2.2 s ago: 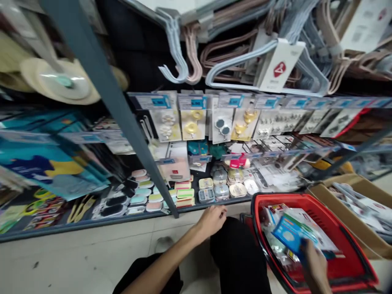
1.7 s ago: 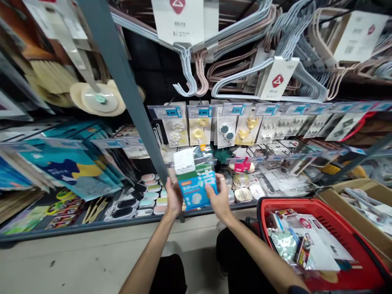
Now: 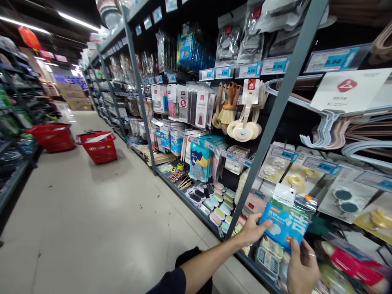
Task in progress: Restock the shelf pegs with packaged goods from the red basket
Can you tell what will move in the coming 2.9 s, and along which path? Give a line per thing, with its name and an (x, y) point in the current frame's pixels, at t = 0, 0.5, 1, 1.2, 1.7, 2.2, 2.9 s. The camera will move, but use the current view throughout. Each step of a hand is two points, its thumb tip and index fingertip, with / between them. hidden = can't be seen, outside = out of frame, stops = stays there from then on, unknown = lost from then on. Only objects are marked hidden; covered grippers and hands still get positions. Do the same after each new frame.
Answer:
blue cleaning cloth packet: (285, 219) (284, 217) (280, 216) (280, 217) (264, 238) (261, 246) (263, 237)
left hand: (273, 223)/(273, 222) (272, 224)/(269, 223) (271, 225)/(266, 222) (273, 227)/(267, 222) (262, 247)/(260, 243) (255, 250)/(251, 245) (257, 234)/(256, 234)
right hand: (293, 240)/(297, 236) (291, 240)/(293, 238) (298, 243)/(297, 238) (300, 244)/(298, 238) (274, 248)/(276, 247) (269, 254)/(273, 254) (271, 240)/(272, 239)

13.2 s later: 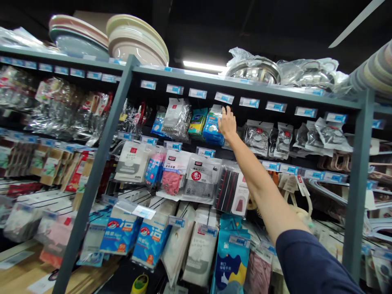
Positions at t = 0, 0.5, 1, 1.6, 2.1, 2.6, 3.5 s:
right hand: (220, 119)/(223, 108) (220, 113)/(226, 105) outside/(225, 287) unknown

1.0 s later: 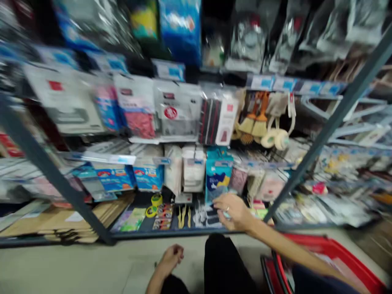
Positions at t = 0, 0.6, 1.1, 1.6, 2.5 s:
white packet of green household gloves: hidden (314, 285) hidden hidden (200, 216)
red shopping basket: (318, 265) (318, 265) (318, 265) (318, 265) (331, 281)
left hand: (189, 245)/(185, 252) (183, 258)/(181, 258) (182, 259)/(180, 260) (196, 252)/(188, 252) (197, 223)/(196, 219)
right hand: (222, 200)/(213, 195) outside unknown

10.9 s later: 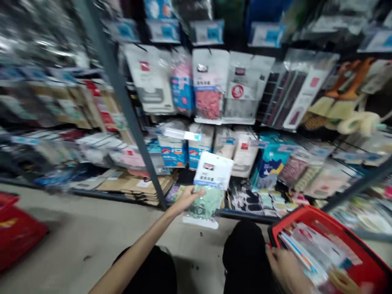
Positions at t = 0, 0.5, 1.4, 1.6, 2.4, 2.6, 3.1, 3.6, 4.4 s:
white packet of green household gloves: (208, 190) (208, 183) (201, 188) (201, 184) (204, 181) (205, 180) (204, 184) (206, 151) (209, 85)
left hand: (206, 190)/(206, 190) (203, 184)/(205, 184) (192, 174)/(197, 178) (193, 174)/(197, 175) (195, 174)/(198, 174) (196, 175)/(198, 174) (196, 174)/(198, 174) (196, 142)/(195, 135) (198, 77)/(195, 53)
right hand: (263, 244)/(266, 258) (213, 177)/(212, 178) (211, 180)/(209, 180) (211, 177)/(209, 178) (213, 176)/(211, 177) (216, 175)/(213, 178) (215, 174)/(212, 178) (217, 145)/(216, 150) (218, 38)/(219, 49)

